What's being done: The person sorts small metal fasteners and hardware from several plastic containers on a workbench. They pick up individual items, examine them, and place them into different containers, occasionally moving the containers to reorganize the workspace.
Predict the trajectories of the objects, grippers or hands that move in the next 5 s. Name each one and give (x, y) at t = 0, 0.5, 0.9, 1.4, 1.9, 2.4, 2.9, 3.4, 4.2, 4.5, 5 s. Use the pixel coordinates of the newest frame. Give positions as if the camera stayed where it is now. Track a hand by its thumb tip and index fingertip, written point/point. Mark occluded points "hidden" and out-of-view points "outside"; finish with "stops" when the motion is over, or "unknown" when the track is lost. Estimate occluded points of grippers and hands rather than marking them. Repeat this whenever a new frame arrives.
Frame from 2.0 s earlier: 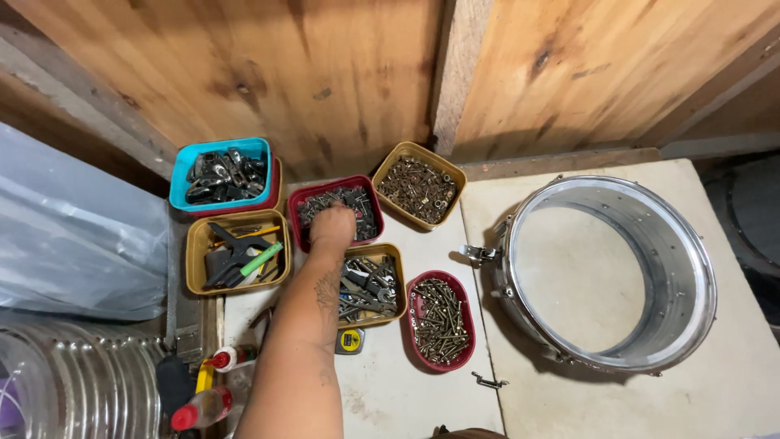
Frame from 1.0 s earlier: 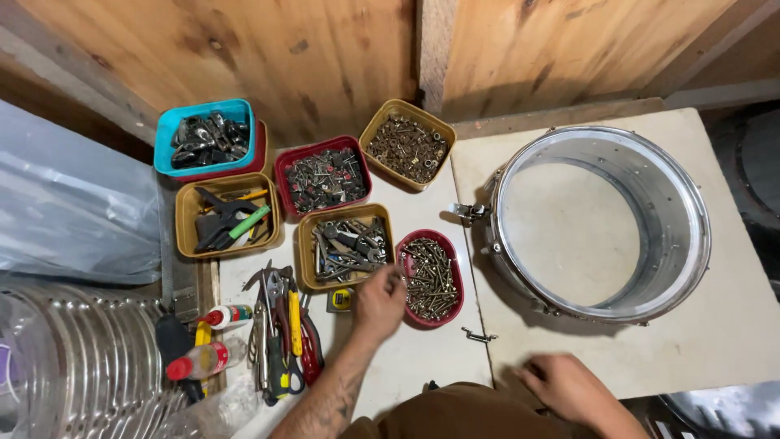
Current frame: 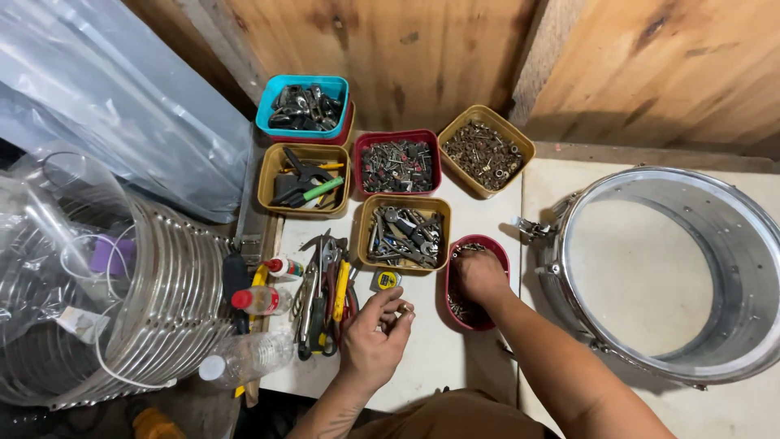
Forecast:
oval red tub of long bolts: (477, 283) (477, 283) (477, 283) (477, 283) (477, 283) (481, 306) (472, 321) (474, 329) stops
thin metal screw: (401, 312) (401, 318) (405, 318) (404, 335) (375, 362) (363, 372) (385, 361) (480, 362) (489, 368) stops
small metal nut: hidden hidden hidden hidden hidden hidden hidden (491, 356) (496, 361) (498, 363) (502, 368)
left hand: (409, 316)/(400, 290) (406, 317)/(403, 298) (403, 319)/(398, 303) (401, 337)/(396, 324) (371, 362)/(365, 352) (359, 368)/(355, 362) (381, 363)/(377, 355) (473, 364)/(475, 357) (484, 369)/(489, 363) (483, 363)/(484, 357) (485, 363)/(482, 357)
right hand: (465, 269)/(458, 269) (467, 272)/(464, 274) (469, 279)/(467, 273) (469, 277)/(463, 275) (466, 291)/(462, 279) (463, 306)/(460, 304) (455, 321)/(453, 315) (493, 362)/(504, 355) (491, 370)/(500, 359) (495, 374)/(504, 364) (498, 378)/(511, 368)

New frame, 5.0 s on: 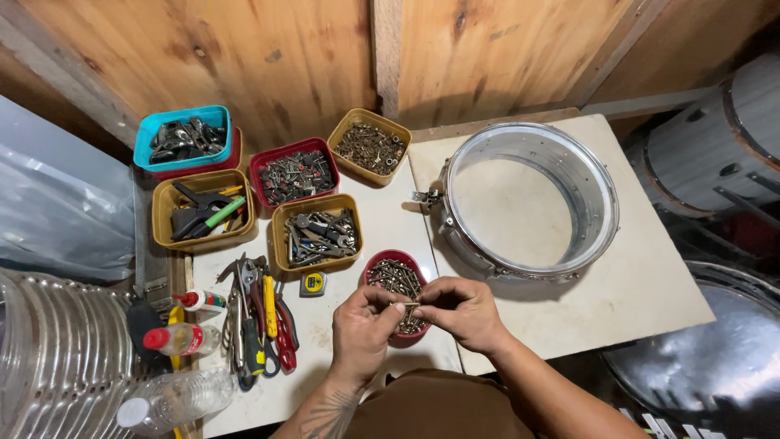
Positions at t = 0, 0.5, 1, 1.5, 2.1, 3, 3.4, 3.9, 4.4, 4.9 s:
thin metal screw: (408, 305) (407, 309) (410, 316) (418, 330) (411, 321) (415, 317) (416, 316) (418, 315) (420, 325) (423, 329)
small metal nut: (417, 305) (419, 308) (421, 309) (421, 311) (420, 313) (423, 312) (425, 311) (426, 312) (427, 323) (431, 333)
left hand: (402, 305)/(398, 301) (406, 313)/(402, 306) (411, 320)/(404, 317) (418, 335)/(416, 330) (407, 326)/(406, 317) (409, 321)/(405, 317) (410, 321)/(405, 318) (411, 320)/(405, 317) (419, 328)/(412, 322) (422, 335)/(421, 326)
right hand: (416, 315)/(424, 302) (421, 313)/(419, 308) (426, 313)/(417, 311) (422, 301)/(427, 338) (424, 311)/(416, 309) (424, 320)/(416, 307) (423, 318)/(416, 310) (426, 321)/(419, 311) (431, 324)/(431, 329) (433, 321)/(445, 343)

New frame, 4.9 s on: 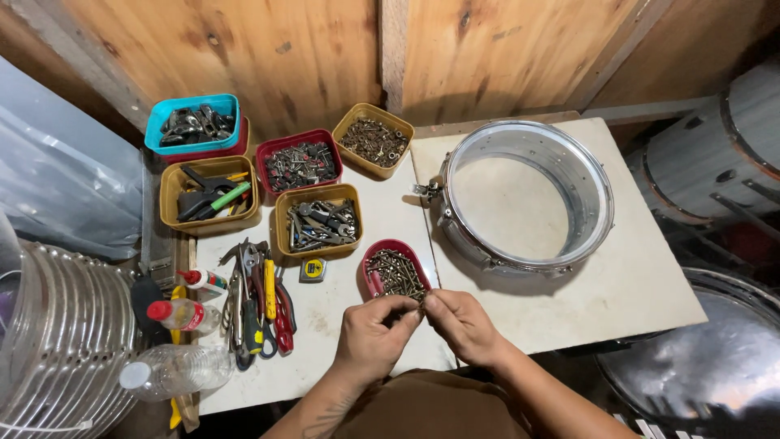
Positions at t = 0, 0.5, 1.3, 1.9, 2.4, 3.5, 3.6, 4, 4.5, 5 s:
small metal nut: (426, 310) (429, 319) (427, 314) hidden hidden (431, 287) (437, 293) hidden hidden hidden
left hand: (418, 312)/(417, 304) (421, 324)/(426, 318) (420, 320)/(422, 318) (413, 323)/(413, 322) (407, 313)/(407, 313) (309, 176)/(311, 175) (306, 172)/(309, 169) (300, 169)/(319, 155) (284, 166)/(290, 169) (266, 170)/(273, 173)
right hand: (429, 299)/(440, 323) (426, 327)/(424, 313) (429, 316)/(424, 312) (424, 310)/(434, 328) (414, 300)/(431, 321) (432, 292)/(427, 283) (440, 296)/(435, 286) (449, 308)/(445, 299) stops

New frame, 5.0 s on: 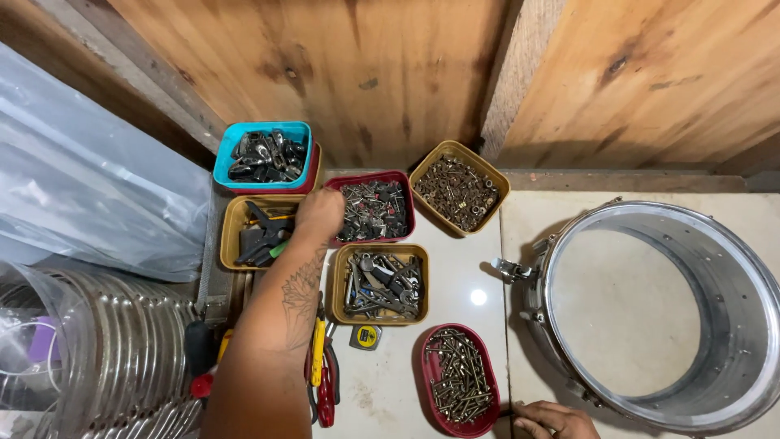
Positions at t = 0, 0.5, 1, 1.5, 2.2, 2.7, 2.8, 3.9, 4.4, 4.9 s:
square red tub of mixed fasteners: (368, 207) (368, 207) (368, 207) (368, 207) (368, 207) (368, 207) (368, 207) (368, 207) (361, 210) (367, 264)
tan tub of wrenches: (379, 284) (379, 284) (379, 284) (378, 279) (393, 385) (395, 409) (395, 409) (395, 409) (395, 409) (396, 401)
left hand: (327, 216)/(333, 220) (342, 217)/(345, 209) (400, 318)/(390, 303) (389, 319)/(399, 313) (407, 435)/(413, 431) outside outside (406, 342)/(392, 326) (365, 239)/(379, 249) (370, 312)/(378, 311)
right hand: (515, 423)/(511, 407) (512, 420)/(509, 406) (489, 422)/(488, 409) (492, 438)/(491, 420) (499, 433)/(490, 426) (520, 427)/(502, 416) (521, 427)/(502, 416) outside/(494, 432) unknown

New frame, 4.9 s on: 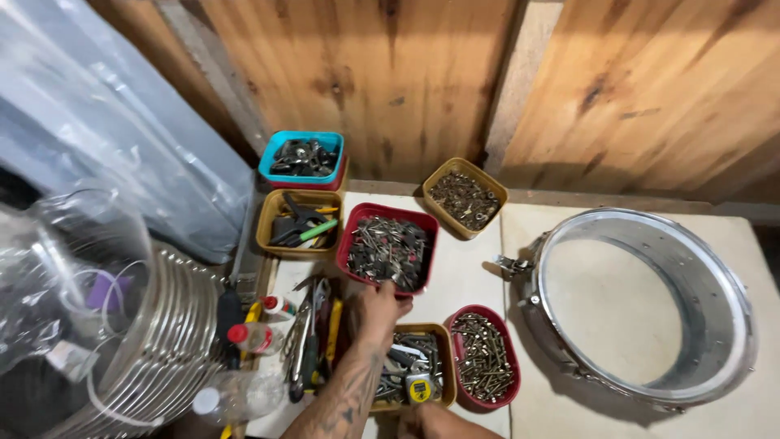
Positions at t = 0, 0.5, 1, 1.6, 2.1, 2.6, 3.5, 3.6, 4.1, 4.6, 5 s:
square red tub of mixed fasteners: (388, 249) (370, 303) (381, 342) (402, 358) (406, 367) stops
oval red tub of long bolts: (481, 357) (481, 357) (479, 355) (479, 304) stops
tan tub of wrenches: (408, 367) (431, 281) (402, 236) stops
left hand: (389, 286)/(395, 289) (362, 353)/(369, 364) (377, 392)/(385, 396) (402, 399)/(404, 410) (392, 354)/(397, 347) (378, 400)/(395, 388) (387, 363)/(399, 343) (385, 379)/(397, 361) (370, 361)/(380, 352) (406, 379)/(401, 366) (404, 382)/(409, 362)
right hand: (407, 429)/(403, 436) (417, 356)/(407, 350) (488, 386)/(488, 388) (484, 379)/(482, 375) (517, 428)/(517, 420) outside outside outside outside outside outside

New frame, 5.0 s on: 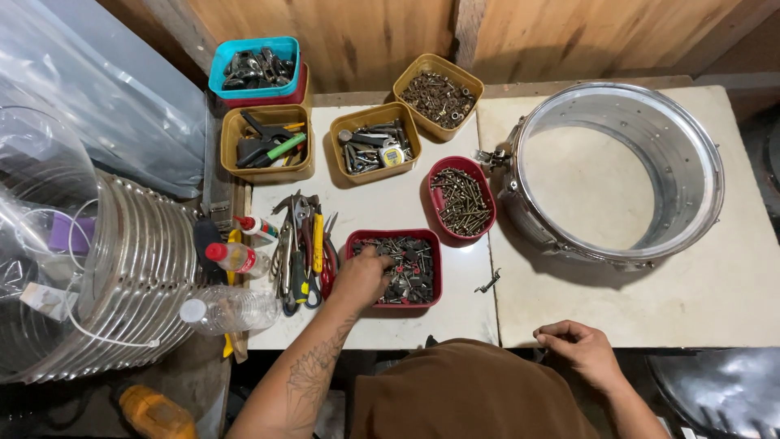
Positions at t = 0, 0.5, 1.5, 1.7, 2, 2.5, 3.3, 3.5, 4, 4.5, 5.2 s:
oval red tub of long bolts: (461, 199) (461, 199) (460, 200) (462, 202) (466, 218) (466, 236) stops
left hand: (391, 280)/(395, 263) (378, 254)/(373, 245) (374, 291)/(383, 285) (364, 284)/(372, 273) (363, 275)/(367, 267) (375, 277)/(375, 261) (391, 284)/(393, 277) (401, 281)/(400, 275) (374, 259)/(379, 255) (373, 282)/(382, 274) (387, 285)/(391, 268)
right hand: (540, 339)/(539, 335) (537, 326)/(534, 322) (476, 257)/(476, 251) (477, 257)/(475, 255) (472, 286)/(477, 278) (483, 303)/(483, 296) (474, 302)/(473, 297) (475, 306)/(474, 300) (478, 310)/(477, 302) (454, 321)/(450, 315) (453, 321)/(453, 318)

